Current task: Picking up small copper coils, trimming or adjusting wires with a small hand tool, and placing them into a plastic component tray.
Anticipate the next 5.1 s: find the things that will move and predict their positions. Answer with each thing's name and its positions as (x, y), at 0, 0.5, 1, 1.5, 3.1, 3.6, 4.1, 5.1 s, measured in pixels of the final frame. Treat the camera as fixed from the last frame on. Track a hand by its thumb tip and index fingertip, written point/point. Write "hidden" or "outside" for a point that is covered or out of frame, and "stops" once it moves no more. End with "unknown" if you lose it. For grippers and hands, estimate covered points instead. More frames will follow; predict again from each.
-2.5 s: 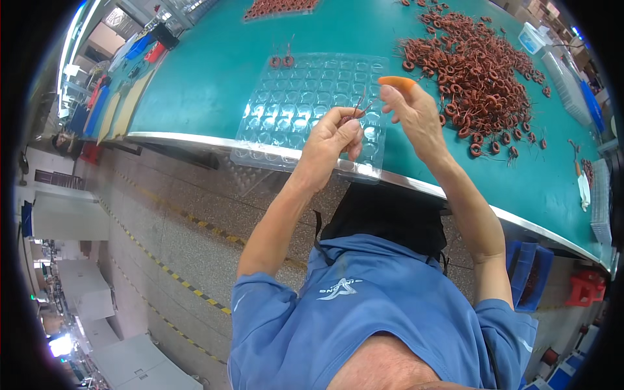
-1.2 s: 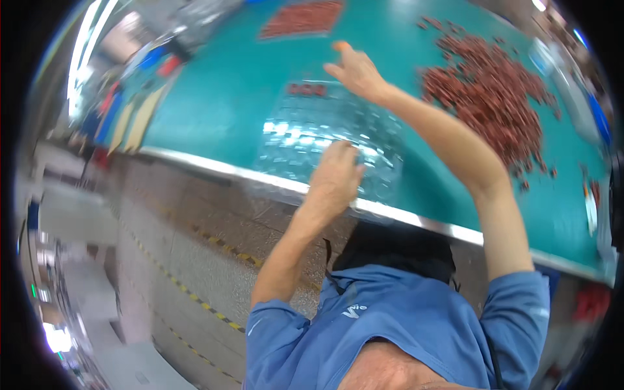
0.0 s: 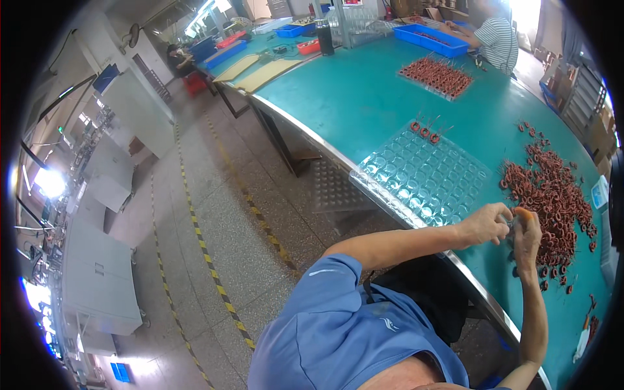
copper wire ring coil: (508, 218) (495, 203) (485, 216) (501, 221) (479, 224) (462, 222) (476, 213) (482, 228)
left hand: (509, 230)/(512, 219) (502, 207)/(502, 204) (495, 223)/(497, 222) (503, 218)/(502, 224) (483, 219)/(481, 231) (471, 223)/(474, 229) (480, 215)/(481, 212) (482, 245)/(482, 223)
right hand: (522, 222)/(522, 210) (520, 207)/(514, 201) (501, 215)/(497, 212) (509, 227)/(510, 228) (508, 212)/(500, 213) (505, 216)/(491, 217) (499, 221)/(489, 224) (500, 229)/(497, 231)

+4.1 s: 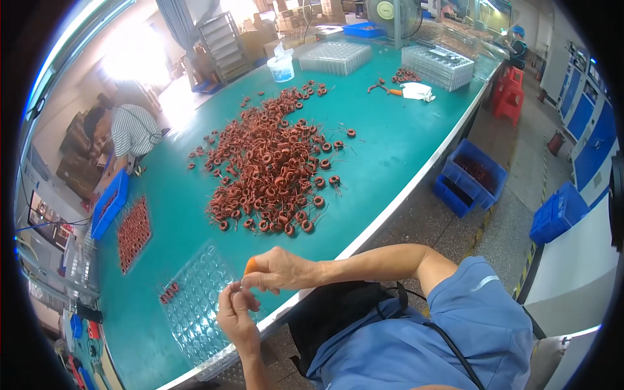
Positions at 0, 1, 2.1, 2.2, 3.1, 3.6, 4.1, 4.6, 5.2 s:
copper wire ring coil: (238, 290) (250, 293) (242, 298) (242, 298) (245, 312) (193, 287) (177, 279) stops
left hand: (239, 290)/(239, 281) (265, 298)/(245, 292) (240, 305)/(244, 292) (240, 305)/(245, 293) (250, 309)/(240, 298) (236, 315)/(212, 307) (245, 315)/(229, 306) (232, 314)/(219, 305) (235, 284)/(211, 269)
right hand: (244, 275)/(249, 278) (247, 285)/(252, 281) (243, 298)/(232, 292) (241, 293)/(231, 289) (243, 277)/(245, 274) (188, 277)/(183, 272) (171, 250)/(165, 241) (265, 225)/(260, 218) (231, 209)/(238, 211)

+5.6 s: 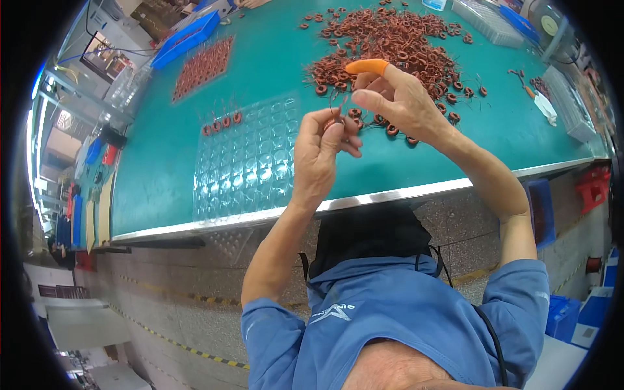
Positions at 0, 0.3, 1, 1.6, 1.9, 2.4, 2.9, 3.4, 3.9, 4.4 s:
copper wire ring coil: (333, 125) (345, 140) (353, 131) (326, 151) (319, 154) (328, 164) (327, 166) (348, 182) (342, 179) (338, 174)
left hand: (337, 123)/(340, 111) (319, 138)/(334, 127) (316, 126)/(334, 123) (338, 147)/(332, 128) (328, 149)/(337, 141) (340, 156)/(345, 156) (327, 154)/(344, 160) (356, 174)/(359, 169) (352, 172)/(363, 169) (350, 169)/(344, 152)
right hand: (353, 97)/(349, 80) (335, 120)/(333, 116) (357, 108)/(347, 114) (361, 117)/(353, 145) (358, 116)/(343, 127) (361, 120)/(344, 128) (361, 134)/(345, 134) (361, 136)/(352, 148) (363, 136)/(357, 152) (356, 152)/(356, 164)

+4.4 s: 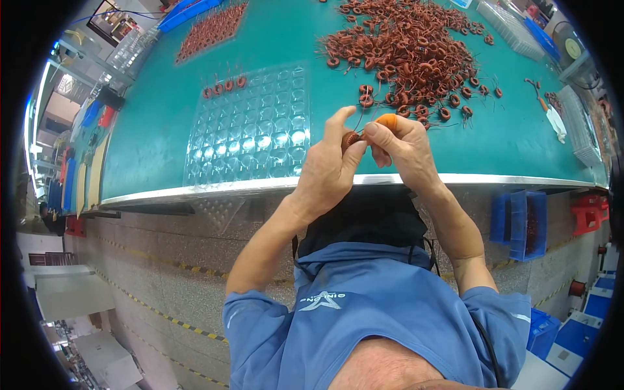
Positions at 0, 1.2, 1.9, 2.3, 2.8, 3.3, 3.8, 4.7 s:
copper wire ring coil: (351, 141) (332, 147) (217, 103) (247, 79) (252, 79) stops
copper wire ring coil: (367, 100) (367, 100) (368, 98) (365, 95) (365, 91) (346, 101) (335, 103) (339, 97)
left hand: (361, 141)/(357, 123) (344, 140)/(345, 143) (217, 95)/(219, 94) (247, 71)/(246, 72) (255, 67)/(250, 65) (342, 87)/(350, 104) (331, 91)/(344, 96) (332, 85)/(345, 90)
right hand: (370, 124)/(367, 137) (374, 125)/(351, 120) (371, 106)/(370, 93) (366, 103)/(367, 88) (363, 99)/(363, 80) (351, 123)/(352, 84) (350, 125)/(348, 78) (348, 102)/(356, 100)

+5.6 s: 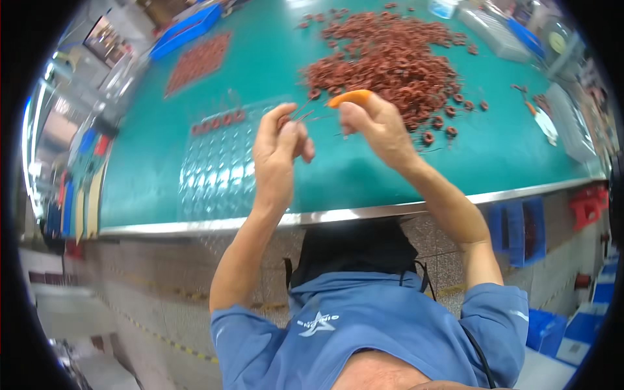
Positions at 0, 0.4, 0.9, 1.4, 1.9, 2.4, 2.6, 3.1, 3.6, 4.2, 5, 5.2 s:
copper wire ring coil: (285, 123) (294, 132) (293, 134) (298, 142) (309, 144) (318, 138) (302, 132) (290, 145) (295, 140) (307, 128) (313, 139) (299, 146)
left hand: (294, 122)/(298, 108) (304, 139)/(302, 123) (300, 138)/(299, 128) (302, 141)/(311, 144) (313, 150)/(315, 151) (321, 144)/(327, 148) (309, 132)/(316, 138) (302, 150)/(296, 118) (305, 152)/(307, 128) (312, 130)/(311, 120) (321, 138)/(326, 140) (307, 139)/(312, 136)
right hand: (344, 107)/(334, 108) (321, 123)/(316, 134) (325, 109)/(320, 129) (315, 121)/(312, 135) (315, 132)/(315, 130) (321, 125)/(321, 118) (329, 113)/(332, 113) (316, 131)/(315, 138) (313, 130)/(315, 142) (323, 114)/(315, 113) (334, 103)/(327, 122) (340, 92)/(329, 108)

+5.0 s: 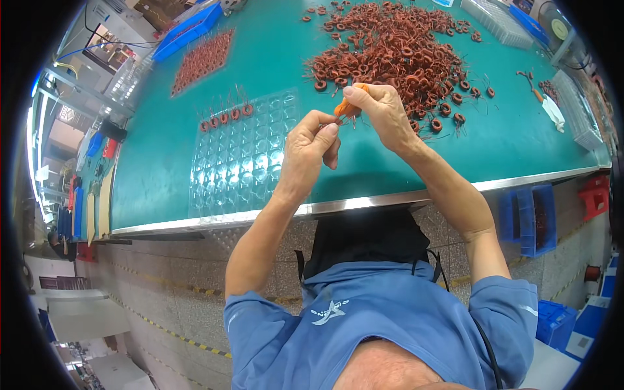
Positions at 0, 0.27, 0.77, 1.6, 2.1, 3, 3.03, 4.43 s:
copper wire ring coil: (327, 126) (312, 133) (321, 141) (258, 108) stops
copper wire ring coil: (350, 112) (350, 112) (350, 112) (350, 112) (339, 118) (311, 135) (313, 134) (279, 118)
left hand: (335, 124)/(340, 126) (321, 125)/(326, 122) (325, 141)/(316, 122) (297, 169)/(291, 154) (280, 167)/(284, 154) (300, 129)/(314, 135) (300, 128)/(315, 134) (289, 118)/(290, 106)
right hand: (347, 89)/(340, 108) (353, 78)/(342, 94) (324, 121)/(320, 117) (277, 78)/(278, 69) (339, 134)/(339, 129) (305, 110)/(306, 123) (306, 110)/(307, 123) (312, 119)/(315, 119)

